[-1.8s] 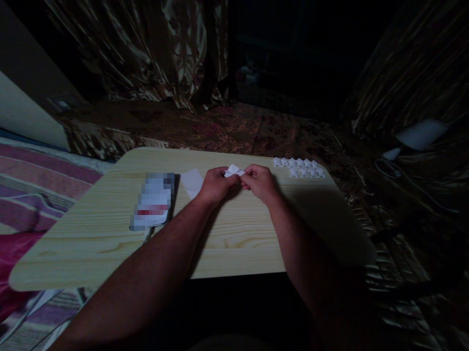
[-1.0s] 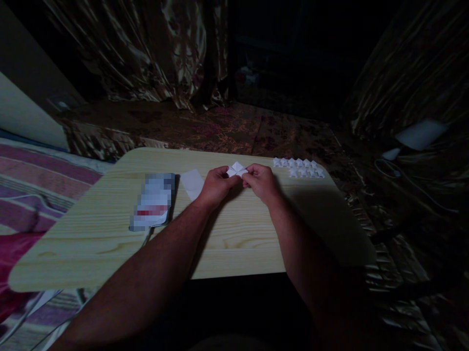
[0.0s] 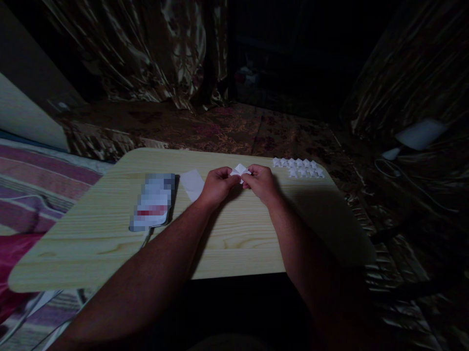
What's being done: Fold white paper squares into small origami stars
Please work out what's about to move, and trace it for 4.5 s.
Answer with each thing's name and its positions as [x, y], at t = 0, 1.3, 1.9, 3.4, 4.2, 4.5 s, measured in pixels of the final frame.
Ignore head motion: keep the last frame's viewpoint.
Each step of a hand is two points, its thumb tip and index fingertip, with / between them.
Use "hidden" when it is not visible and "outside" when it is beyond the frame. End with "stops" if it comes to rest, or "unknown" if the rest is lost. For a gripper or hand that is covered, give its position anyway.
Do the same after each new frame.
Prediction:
left hand: [240, 178]/[236, 181] [237, 176]/[233, 179] [232, 172]/[229, 171] [237, 177]/[237, 174] [235, 176]/[235, 174] [234, 175]/[235, 171]

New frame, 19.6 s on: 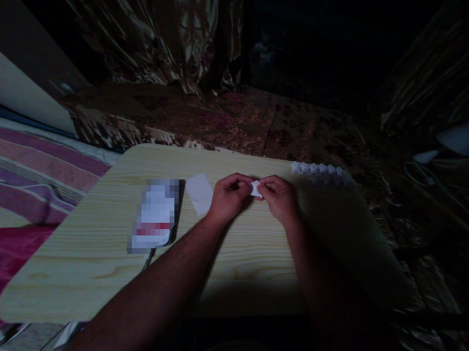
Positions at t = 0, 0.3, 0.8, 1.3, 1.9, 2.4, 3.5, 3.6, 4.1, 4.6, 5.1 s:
left hand: [253, 186]/[253, 183] [252, 185]/[252, 182] [252, 185]/[251, 183] [255, 186]/[249, 177] [257, 189]/[249, 174] [257, 189]/[250, 175] stops
right hand: [258, 186]/[258, 184] [259, 186]/[257, 183] [261, 187]/[258, 186] [259, 188]/[260, 174] [258, 185]/[259, 186] [259, 187]/[259, 187] stops

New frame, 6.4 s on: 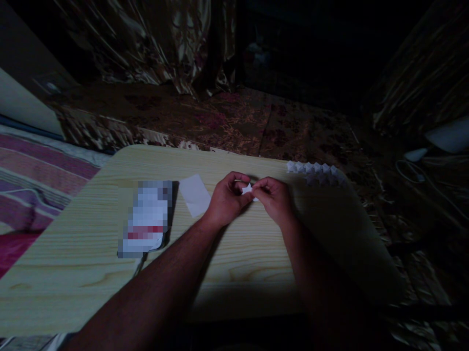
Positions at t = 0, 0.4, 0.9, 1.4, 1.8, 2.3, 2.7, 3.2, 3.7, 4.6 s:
left hand: [258, 198]/[249, 181] [259, 197]/[249, 183] [258, 197]/[249, 186] [259, 196]/[249, 187] [258, 196]/[248, 184] [259, 197]/[248, 183] [259, 196]/[249, 184] [258, 194]/[248, 185] [254, 191]/[245, 181] [250, 188]/[246, 189]

